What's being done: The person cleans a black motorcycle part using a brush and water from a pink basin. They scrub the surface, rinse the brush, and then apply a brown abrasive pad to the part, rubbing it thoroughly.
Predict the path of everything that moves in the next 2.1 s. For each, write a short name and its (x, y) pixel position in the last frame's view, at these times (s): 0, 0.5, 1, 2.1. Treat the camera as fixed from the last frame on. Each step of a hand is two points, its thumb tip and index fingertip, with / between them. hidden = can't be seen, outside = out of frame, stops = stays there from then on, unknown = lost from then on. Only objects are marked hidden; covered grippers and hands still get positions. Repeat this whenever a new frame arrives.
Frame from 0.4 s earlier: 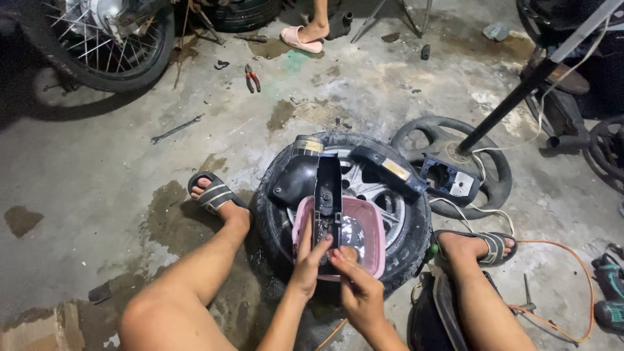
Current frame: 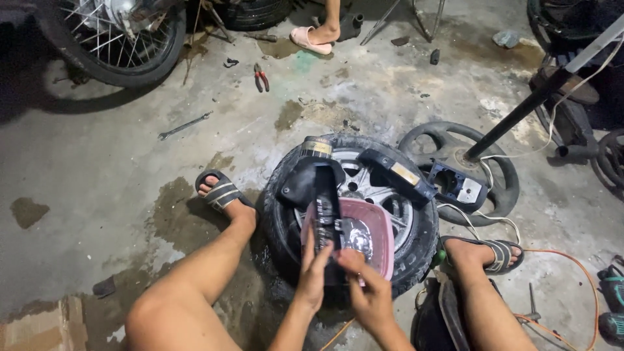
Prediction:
left hand: (330, 243)/(314, 220) (318, 242)/(313, 213) (307, 240)/(308, 221) (310, 240)/(311, 221)
right hand: (352, 272)/(341, 258) (347, 277)/(341, 261) (335, 283)/(332, 268) (335, 282)/(332, 264)

